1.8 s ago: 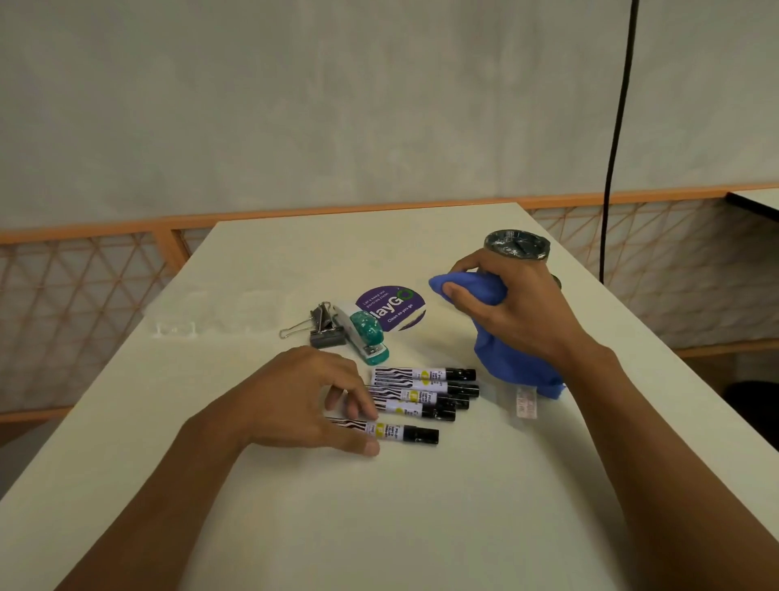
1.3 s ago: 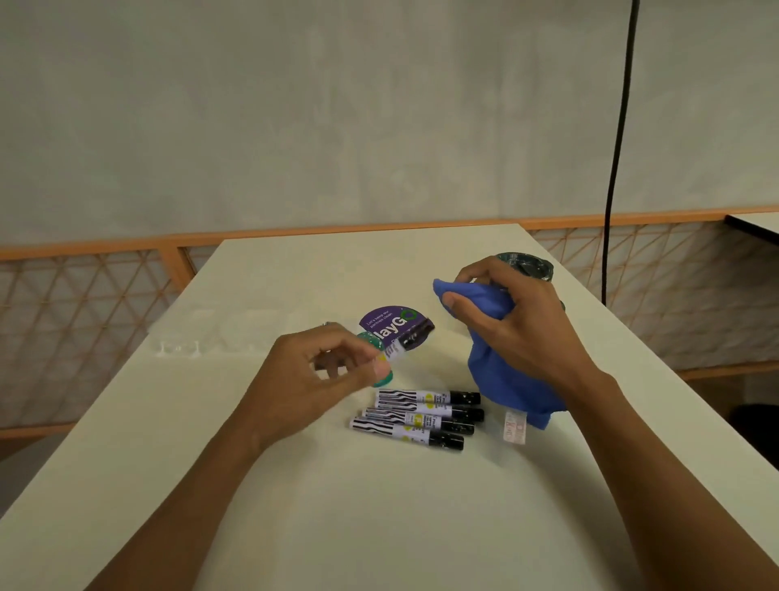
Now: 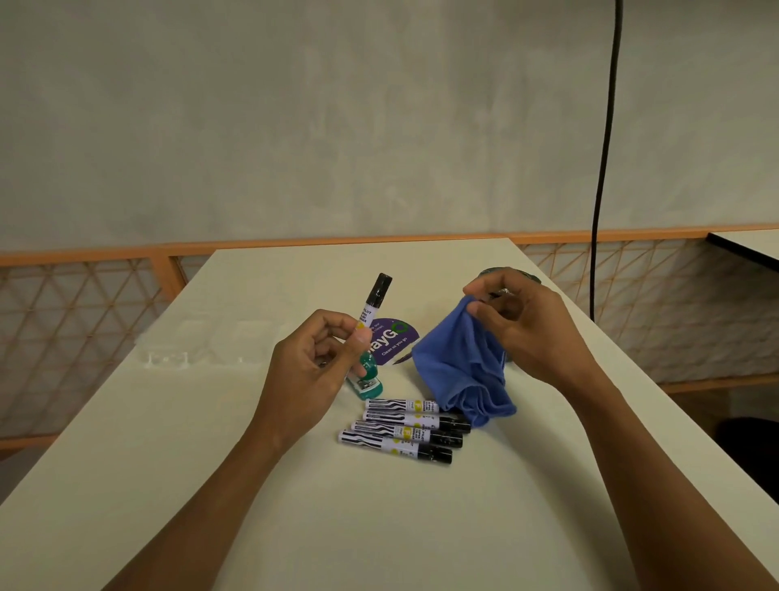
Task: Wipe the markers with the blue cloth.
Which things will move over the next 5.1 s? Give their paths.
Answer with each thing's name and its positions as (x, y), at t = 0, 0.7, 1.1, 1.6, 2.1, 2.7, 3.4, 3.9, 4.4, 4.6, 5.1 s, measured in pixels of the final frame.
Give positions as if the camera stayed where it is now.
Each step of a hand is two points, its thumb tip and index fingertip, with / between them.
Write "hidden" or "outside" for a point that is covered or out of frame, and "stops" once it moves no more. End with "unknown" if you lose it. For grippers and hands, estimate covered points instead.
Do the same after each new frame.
blue cloth: (464, 363) (448, 361) (454, 363) (450, 357) (447, 368) (435, 345) (422, 328) (417, 344) (421, 336) (415, 340) (418, 331)
right hand: (476, 303)/(469, 292) (468, 357)/(444, 302) (475, 314)/(457, 312) (473, 299)/(476, 296) (466, 337)/(461, 351) (447, 309)/(453, 288) (411, 340)/(400, 310) (418, 327)/(411, 295) (405, 309)/(413, 290) (423, 307)/(425, 288) (411, 320)/(403, 288)

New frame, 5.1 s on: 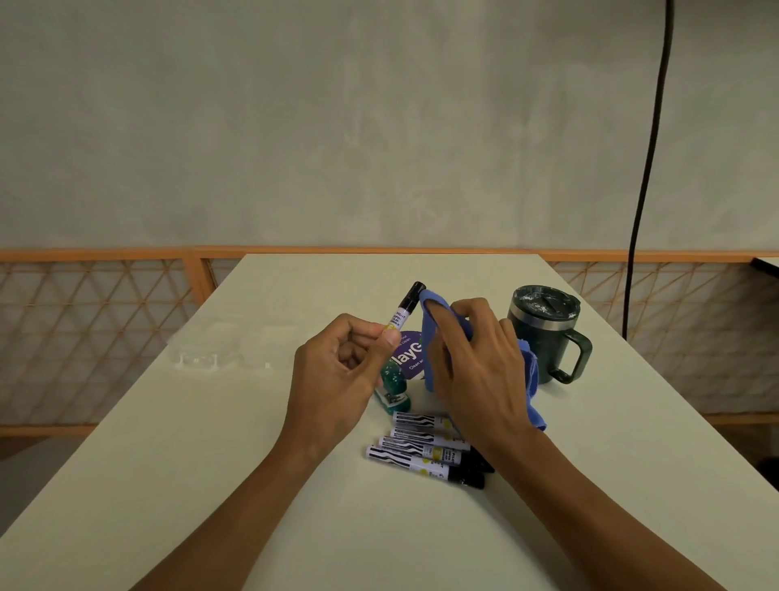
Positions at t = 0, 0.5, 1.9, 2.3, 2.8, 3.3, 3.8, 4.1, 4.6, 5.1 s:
zebra-striped marker with black cap: (391, 328) (388, 328) (382, 329) (379, 329) (374, 330) (375, 331) (377, 333) (379, 331) (388, 333) (398, 351)
blue cloth: (453, 347) (451, 342) (443, 342) (439, 342) (440, 342) (440, 337) (445, 332) (444, 333) (449, 368) (450, 369)
left hand: (390, 336)/(383, 338) (390, 336)/(382, 338) (387, 334)/(377, 335) (383, 335)/(372, 334) (379, 336)/(369, 332) (378, 335)/(367, 332) (378, 338)/(364, 334) (385, 341)/(361, 335) (385, 337)/(371, 332) (399, 352)/(401, 347)
right hand: (446, 335)/(440, 303) (439, 339)/(434, 309) (426, 346)/(423, 310) (440, 340)/(434, 302) (439, 359)/(412, 322) (428, 355)/(423, 310) (436, 348)/(426, 306) (439, 357)/(416, 317) (441, 316)/(438, 304) (449, 325)/(447, 308)

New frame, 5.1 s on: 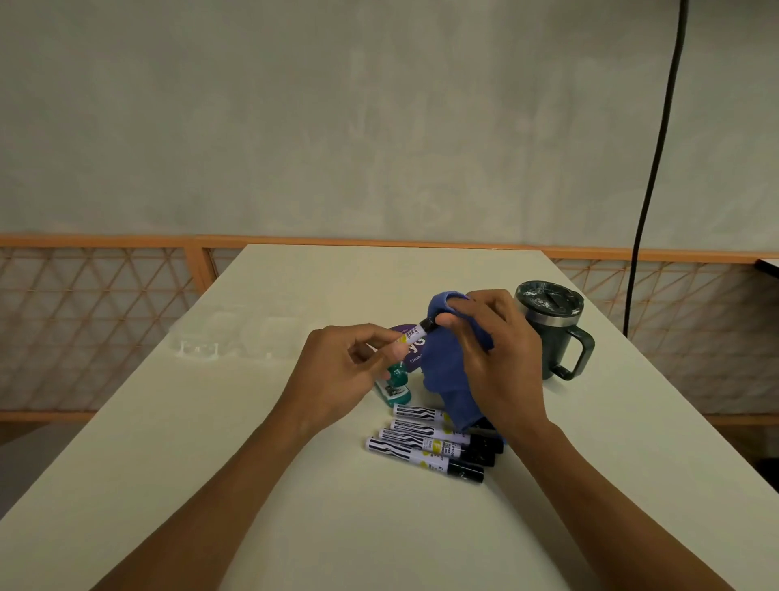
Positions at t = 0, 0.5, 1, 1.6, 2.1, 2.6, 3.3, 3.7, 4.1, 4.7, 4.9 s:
zebra-striped marker with black cap: (400, 344) (389, 333) (384, 324) (390, 323) (386, 322) (377, 323) (383, 322) (389, 326) (381, 324) (391, 333) (391, 334)
blue cloth: (452, 363) (445, 330) (442, 327) (453, 319) (453, 322) (443, 324) (449, 320) (447, 356) (460, 364) (454, 378) (454, 377)
left hand: (401, 344)/(403, 340) (391, 335)/(388, 329) (386, 325)/(381, 322) (387, 321)/(388, 323) (386, 327)/(381, 325) (382, 325)/(367, 315) (388, 329)/(368, 318) (389, 327)/(372, 323) (378, 326)/(367, 318) (384, 334)/(377, 326) (385, 335)/(377, 327)
right hand: (452, 318)/(450, 302) (424, 339)/(426, 331) (418, 335)/(422, 330) (427, 325)/(430, 313) (427, 329)/(428, 319) (418, 334)/(422, 329) (425, 324)/(429, 318) (451, 314)/(444, 311) (463, 309)/(459, 294) (435, 330)/(433, 313) (435, 337)/(431, 320)

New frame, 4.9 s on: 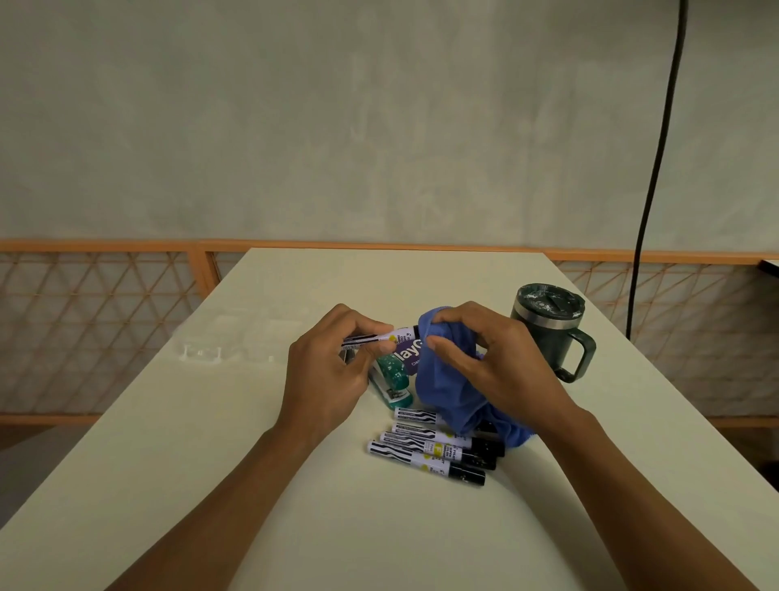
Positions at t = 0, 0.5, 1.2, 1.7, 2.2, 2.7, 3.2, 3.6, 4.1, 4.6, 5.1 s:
zebra-striped marker with black cap: (392, 338) (398, 328) (418, 322) (443, 294) (444, 286) (459, 284) (466, 296) (415, 330) (397, 334) stops
blue cloth: (455, 380) (465, 379) (459, 373) (473, 368) (465, 377) (460, 376) (464, 393) (451, 405) (443, 410) (445, 415) (443, 419)
left hand: (386, 338)/(379, 330) (377, 336)/(378, 315) (404, 346)/(400, 327) (438, 377)/(408, 311) (437, 368)/(438, 363) (422, 356)/(426, 343) (368, 308)/(366, 322) (362, 300)/(368, 326) (371, 313)/(372, 342) (365, 313)/(369, 334) (368, 321)/(370, 330)
right hand: (435, 340)/(432, 323) (445, 331)/(448, 314) (450, 308)/(449, 297) (463, 265)/(454, 275) (471, 255)/(447, 263) (487, 256)/(463, 262) (457, 283)/(454, 303) (404, 340)/(413, 327) (403, 344)/(401, 325) (408, 337)/(417, 330) (400, 339)/(412, 338)

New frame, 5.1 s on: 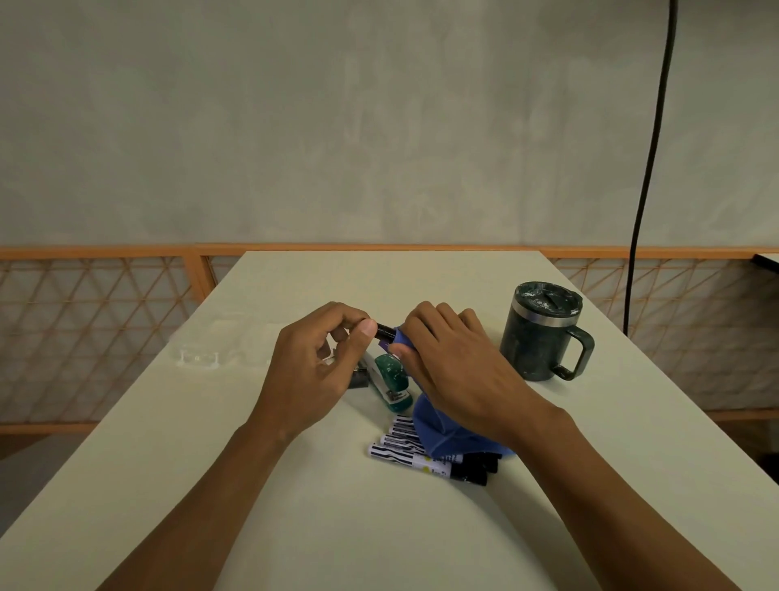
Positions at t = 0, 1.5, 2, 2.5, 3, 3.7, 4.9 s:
zebra-striped marker with black cap: (393, 336) (381, 336) (377, 330) (369, 314) (361, 311) (385, 331) (402, 339)
blue cloth: (444, 420) (447, 416) (456, 415) (445, 407) (448, 406) (477, 379) (465, 383)
left hand: (367, 323)/(369, 332) (332, 310)/(339, 308) (331, 308)/(338, 297) (366, 315)/(378, 333) (354, 309)/(368, 316) (384, 345)/(373, 330) (403, 353)/(385, 334)
right hand: (399, 340)/(411, 340) (410, 345)/(428, 369) (419, 349)/(424, 373) (412, 345)/(432, 368) (426, 340)/(435, 356) (485, 306)/(480, 293) (464, 317)/(465, 309)

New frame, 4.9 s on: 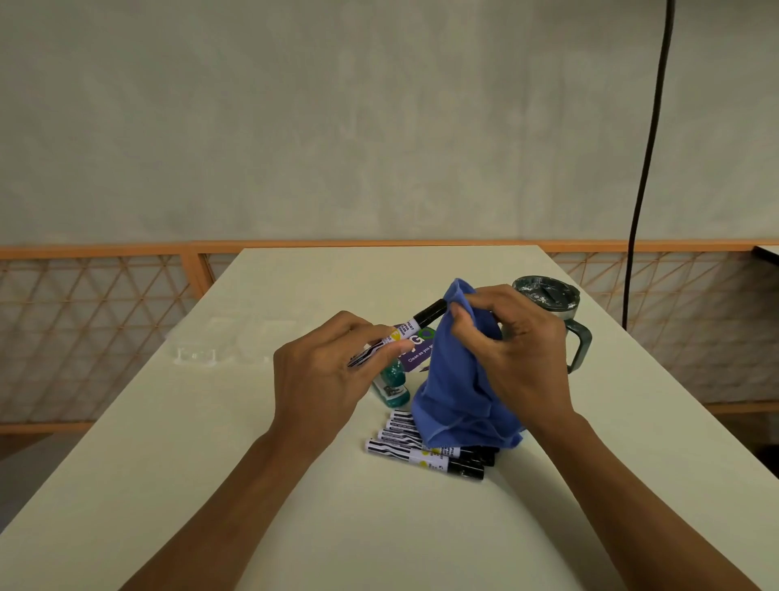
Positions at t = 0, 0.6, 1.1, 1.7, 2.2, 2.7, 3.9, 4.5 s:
zebra-striped marker with black cap: (398, 334) (397, 336) (398, 336) (396, 337) (404, 342) (404, 343) (407, 345) (369, 328)
left hand: (398, 348)/(380, 330) (399, 351)/(379, 333) (399, 355)/(379, 333) (398, 349)/(380, 333) (407, 354)/(388, 338) (407, 357)/(388, 339) (409, 356)/(391, 343) (363, 315)/(375, 327)
right hand: (460, 311)/(461, 303) (439, 321)/(455, 302) (445, 316)/(457, 299) (447, 313)/(451, 296) (446, 311)/(456, 299) (448, 309)/(457, 301) (457, 299)/(459, 302) (484, 289)/(474, 290)

